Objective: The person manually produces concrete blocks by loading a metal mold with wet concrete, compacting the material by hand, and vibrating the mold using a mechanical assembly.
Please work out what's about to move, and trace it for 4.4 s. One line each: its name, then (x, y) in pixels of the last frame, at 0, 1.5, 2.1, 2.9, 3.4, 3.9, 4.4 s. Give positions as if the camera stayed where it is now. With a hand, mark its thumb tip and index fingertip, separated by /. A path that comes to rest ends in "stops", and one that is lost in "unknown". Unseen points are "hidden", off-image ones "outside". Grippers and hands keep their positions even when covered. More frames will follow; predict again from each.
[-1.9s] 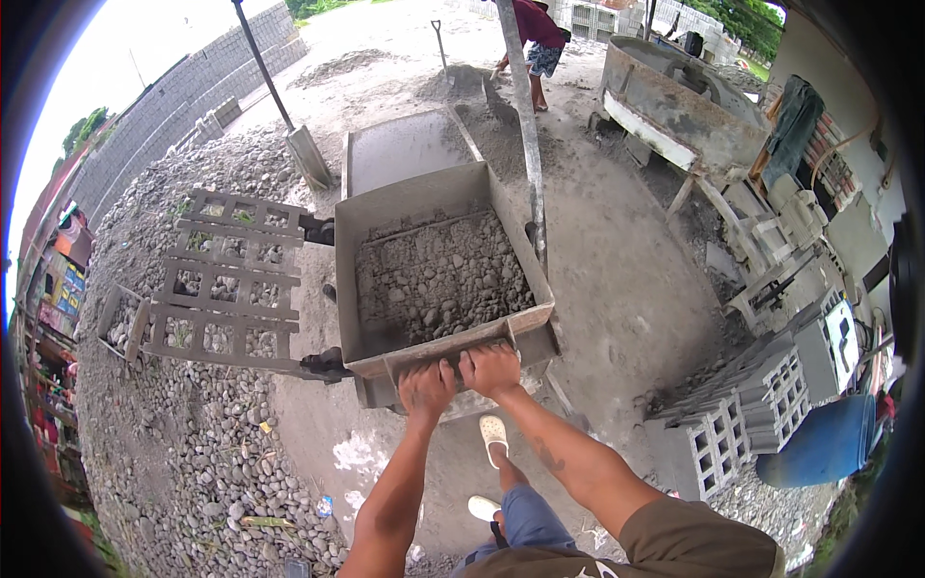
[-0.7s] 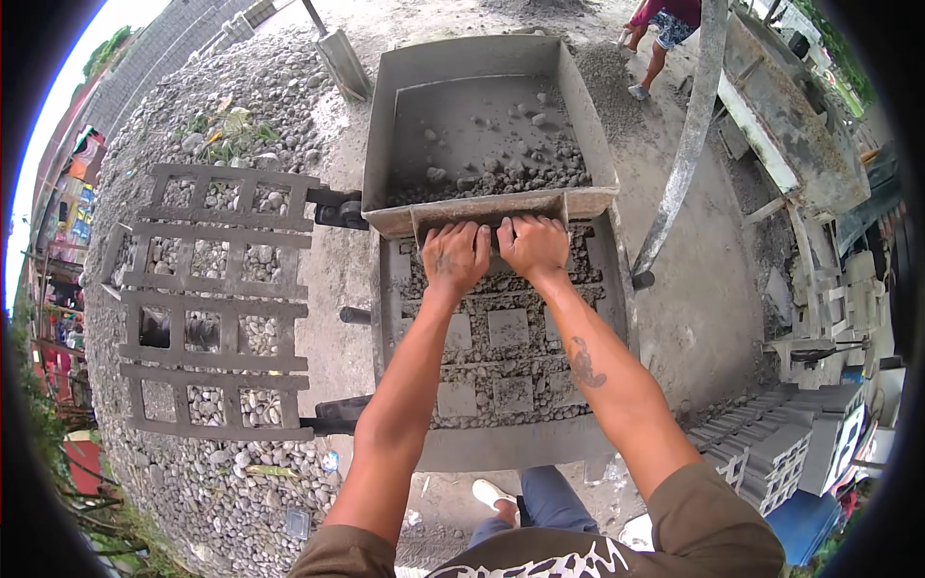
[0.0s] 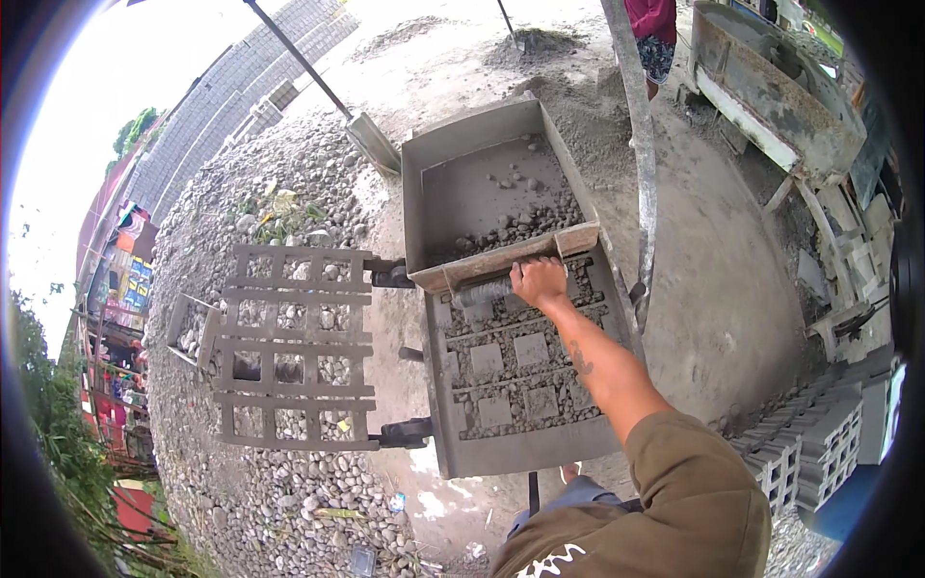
open metal concrete feed box with handle: (494, 198) (491, 211) (509, 273) (529, 369) (500, 236) (500, 229) (538, 409)
left hand: (475, 546)/(482, 550) (491, 285)/(482, 294) (502, 352)/(493, 370) (524, 461)/(521, 466) (499, 313)/(501, 323) (501, 311)/(493, 332) (535, 497)/(526, 497)
right hand: (516, 266)/(526, 275) (513, 273)/(526, 282) (534, 344)/(549, 350) (556, 453)/(565, 455) (529, 304)/(539, 313) (526, 309)/(539, 317) (560, 490)/(569, 487)

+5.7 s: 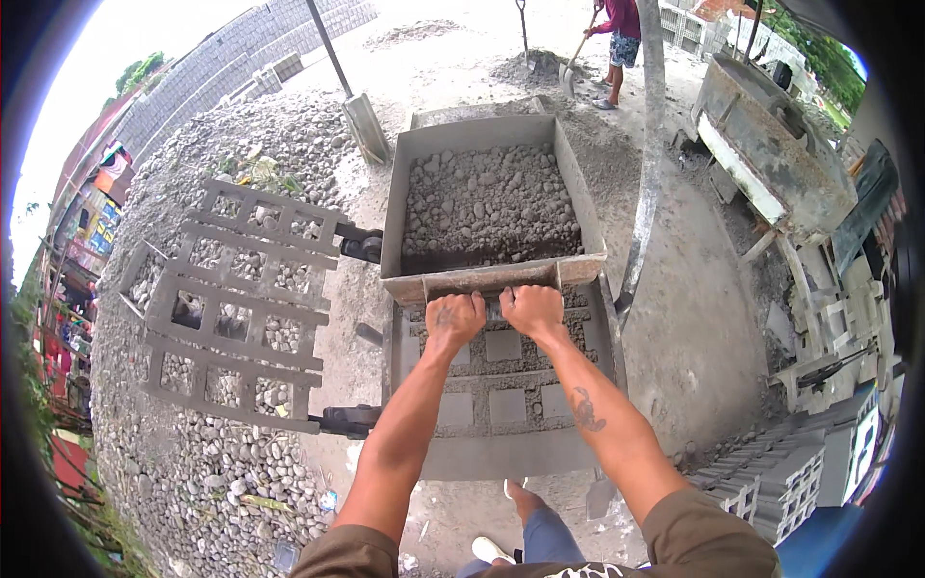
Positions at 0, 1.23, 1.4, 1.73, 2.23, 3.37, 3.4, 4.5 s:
open metal concrete feed box with handle: (490, 207) (508, 353) (503, 351) (506, 351) (520, 351) (523, 347) (522, 358) (509, 360)
left hand: (474, 292)/(463, 314) (486, 450)/(478, 461) (478, 451)/(470, 461) (486, 450)/(475, 461) (478, 446)/(464, 455) (492, 439)/(483, 444) (492, 438)/(482, 446) (489, 447)/(479, 455)
right hand: (505, 292)/(515, 303) (523, 454)/(525, 454) (560, 482)/(557, 474) (681, 557)/(682, 557) outside outside outside outside

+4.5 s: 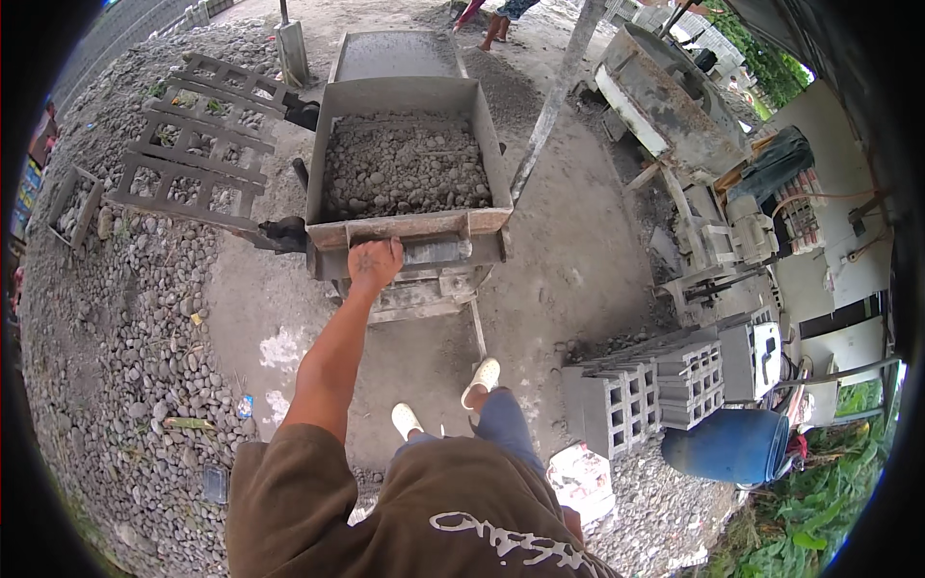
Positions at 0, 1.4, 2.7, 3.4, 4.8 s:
open metal concrete feed box with handle: (406, 166) (407, 167) (396, 164) (399, 166) (407, 188)
left hand: (390, 239)/(381, 257) (394, 240)/(384, 255) (393, 244)/(381, 260) (393, 257)/(383, 270) (395, 258)/(377, 241)
right hand: (546, 508)/(545, 507) (552, 521)/(551, 518) (548, 470)/(548, 468) (447, 156)/(447, 154) (113, 332)/(114, 302)

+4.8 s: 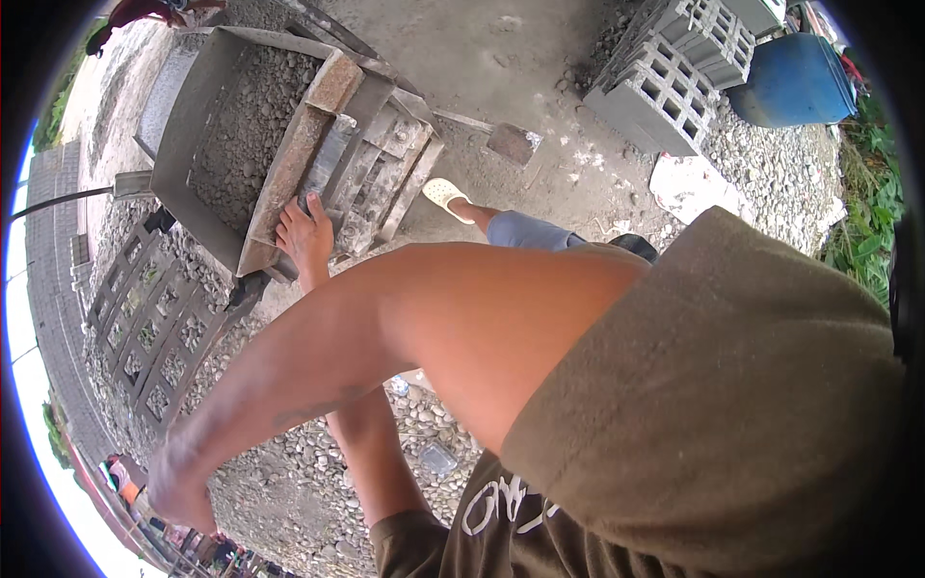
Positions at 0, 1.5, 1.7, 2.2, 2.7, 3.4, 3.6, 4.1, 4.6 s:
open metal concrete feed box with handle: (253, 147) (171, 116) (170, 110) (244, 138) (243, 142) (172, 111) (182, 116) (242, 150) (220, 137)
left hand: (310, 193)/(291, 199) (196, 140)/(208, 148) (200, 139)/(214, 154) (307, 198)/(323, 214) (309, 205)/(318, 216) (206, 139)/(219, 155) (225, 152)/(239, 170) (306, 199)/(321, 217) (275, 179)/(284, 190)
right hand: (215, 518)/(202, 500) (213, 113)/(226, 110) (211, 115)/(227, 111) (325, 166)/(345, 162) (329, 174)/(344, 169) (215, 118)/(234, 112) (237, 128)/(258, 122) (319, 170)/(341, 162) (290, 154)/(301, 146)

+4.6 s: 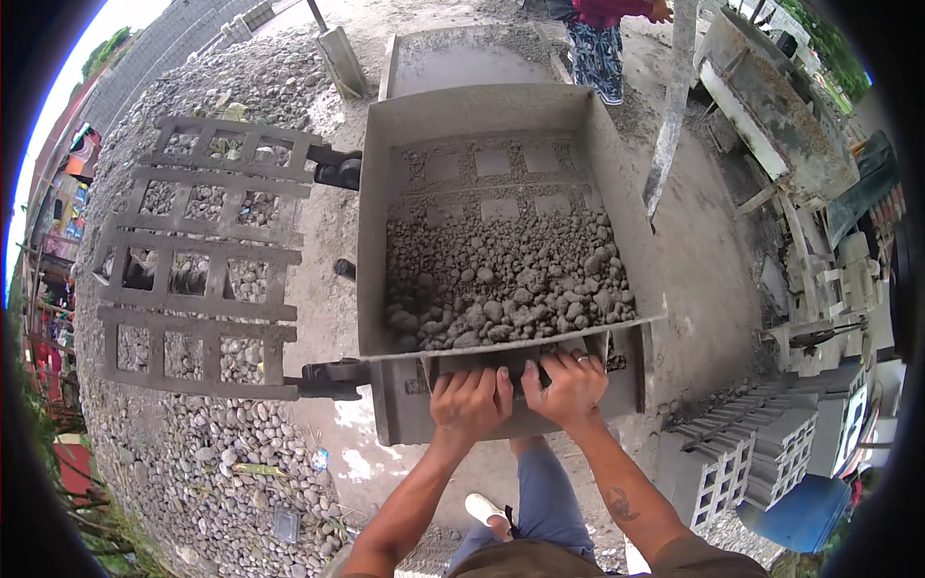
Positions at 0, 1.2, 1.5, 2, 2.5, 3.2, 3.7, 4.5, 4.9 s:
open metal concrete feed box with handle: (500, 234) (485, 145) (478, 147) (511, 183) (520, 314) (488, 114) (505, 167) (507, 296) (480, 101)
left hand: (498, 370)/(489, 382) (479, 262)/(474, 286) (472, 265)/(468, 285) (489, 293)/(469, 318) (503, 435)/(486, 444) (480, 188)/(472, 209) (488, 276)/(470, 303) (498, 441)/(486, 454) (473, 168)/(466, 185)
right hand: (533, 365)/(545, 370) (470, 191)/(461, 174) (555, 160)/(553, 147) (527, 294)/(543, 313) (543, 426)/(549, 430) (515, 188)/(523, 202) (523, 276)/(534, 290) (535, 429)/(544, 433) (505, 169)/(516, 184)

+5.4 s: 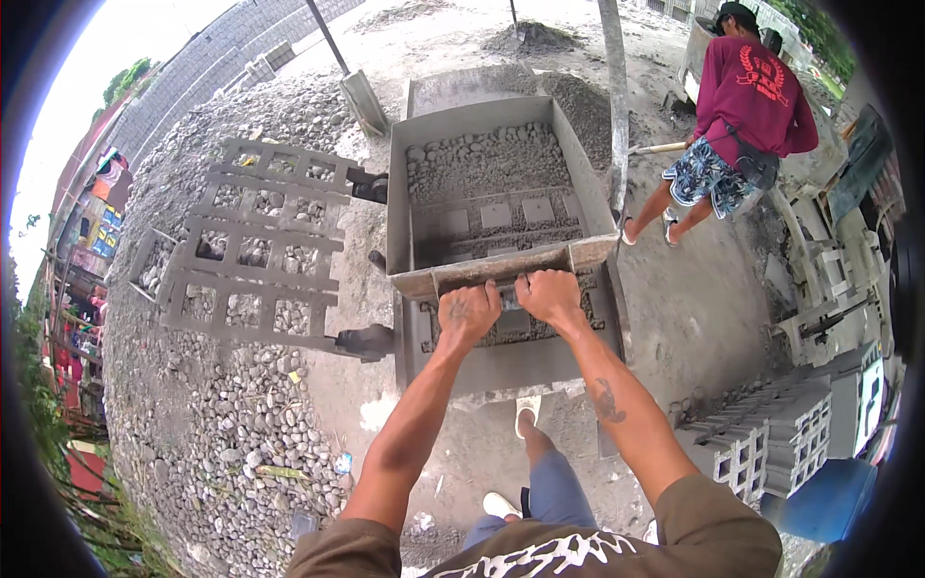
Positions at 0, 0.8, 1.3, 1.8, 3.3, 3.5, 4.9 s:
open metal concrete feed box with handle: (494, 195) (500, 283) (478, 134) (505, 268) (495, 193) (506, 285) (473, 96)
left hand: (488, 282)/(480, 305) (499, 399)/(493, 415) (476, 187)/(469, 206) (499, 373)/(488, 382) (485, 271)/(475, 292) (504, 401)/(494, 401) (412, 345)/(436, 367)
right hand: (520, 280)/(532, 290) (536, 394)/(546, 402) (501, 184)/(510, 196) (530, 375)/(540, 380) (513, 266)/(527, 281) (533, 396)/(541, 397) (480, 121)/(495, 135)

